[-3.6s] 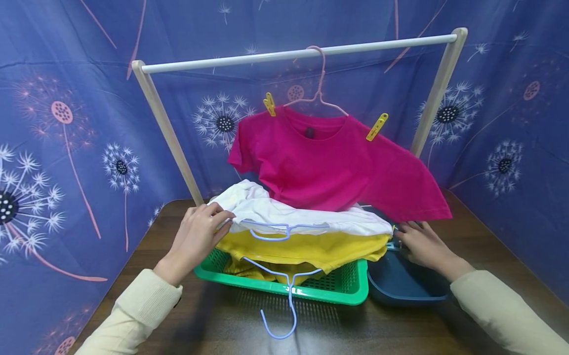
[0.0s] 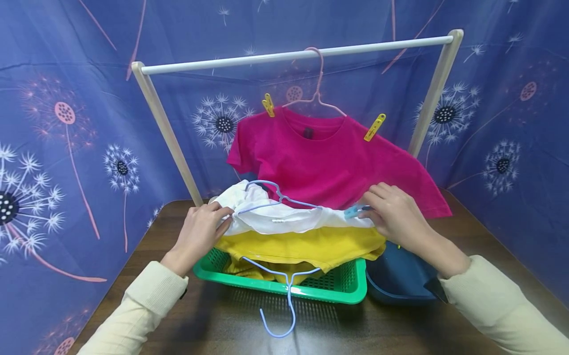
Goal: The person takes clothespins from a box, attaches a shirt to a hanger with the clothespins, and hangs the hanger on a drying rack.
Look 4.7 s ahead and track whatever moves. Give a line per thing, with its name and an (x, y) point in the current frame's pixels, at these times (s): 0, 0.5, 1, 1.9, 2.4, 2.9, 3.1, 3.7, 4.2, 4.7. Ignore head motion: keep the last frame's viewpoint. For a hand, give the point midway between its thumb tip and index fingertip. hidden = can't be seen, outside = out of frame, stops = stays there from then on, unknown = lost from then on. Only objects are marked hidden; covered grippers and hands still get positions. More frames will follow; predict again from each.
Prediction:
right hand: (367, 210) (363, 212) (360, 211) (387, 209) (402, 222) (409, 237) (411, 242) (414, 247) (410, 244) (404, 242)

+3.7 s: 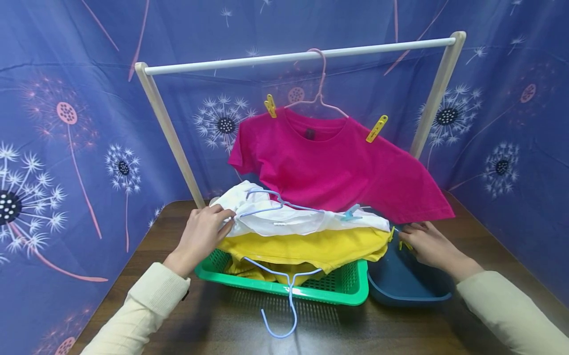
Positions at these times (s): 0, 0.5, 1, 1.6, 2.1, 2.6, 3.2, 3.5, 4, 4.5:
blue wire hanger: (283, 204) (283, 205) (283, 205) (283, 204) (283, 204) (282, 198) (282, 204) (283, 203) (281, 197) (283, 181)
yellow clothespin: hidden hidden hidden hidden hidden hidden (392, 255) (397, 251) (399, 237) (396, 219)
left hand: (238, 220) (239, 221) (239, 220) (238, 219) (238, 219) (234, 220) (230, 221) (230, 220) (227, 218) (224, 216)
right hand: (415, 248) (411, 246) (405, 243) (407, 244) (400, 254) (405, 253) (400, 263) (401, 259) (402, 245) (400, 227)

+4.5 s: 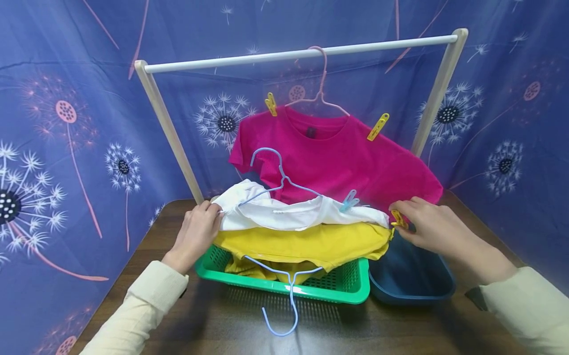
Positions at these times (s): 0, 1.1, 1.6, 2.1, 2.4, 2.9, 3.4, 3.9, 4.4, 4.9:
white T-shirt: (292, 216) (292, 215) (289, 216) (280, 217) (275, 219) (274, 222) (274, 222) (270, 223) stops
yellow clothespin: (397, 218) (357, 192) (314, 199) (276, 199) (260, 199) (242, 195) (234, 194) (228, 197) (227, 199) (227, 202)
right hand: (402, 226) (362, 198) (320, 204) (282, 206) (264, 205) (246, 202) (237, 196) (232, 199) stops

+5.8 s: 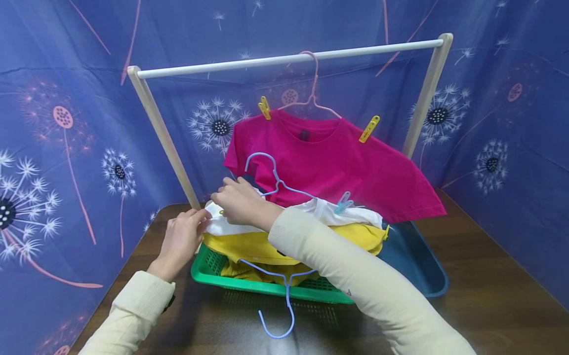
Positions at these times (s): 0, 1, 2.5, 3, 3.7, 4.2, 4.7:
white T-shirt: (307, 209) (313, 209) (286, 219) (287, 219) (287, 217) (288, 205) (290, 194)
blue wire hanger: (277, 182) (278, 182) (278, 181) (278, 182) (280, 180) (277, 155) (278, 123)
yellow clothespin: (221, 211) (215, 128) stops
left hand: (209, 224) (211, 222) (212, 222) (211, 222) (211, 218) (210, 201) (203, 173)
right hand: (222, 209) (243, 209) (347, 201) (362, 212) (368, 211) (375, 193) (380, 165)

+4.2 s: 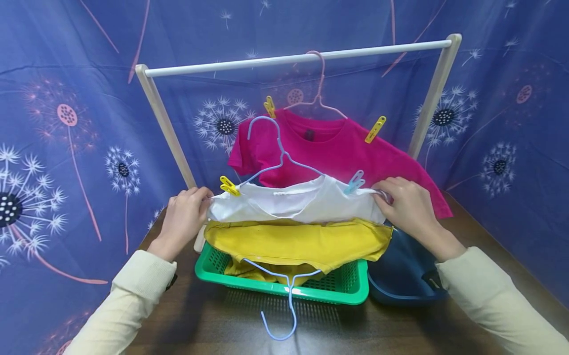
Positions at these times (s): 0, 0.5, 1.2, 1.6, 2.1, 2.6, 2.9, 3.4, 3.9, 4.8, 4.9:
white T-shirt: (293, 205) (295, 194) (293, 179) (293, 172) (293, 172) (294, 180) stops
blue wire hanger: (283, 155) (284, 123) (279, 88) (281, 75) (285, 81) (283, 96) stops
left hand: (214, 200) (209, 172) (202, 142) (202, 125) (208, 126) (213, 139) (216, 141) (220, 145) (224, 170) (239, 237) (238, 247)
right hand: (382, 193) (386, 165) (386, 135) (384, 128) (380, 131) (376, 145) (374, 150) (379, 152) (390, 177) (388, 224) (388, 227)

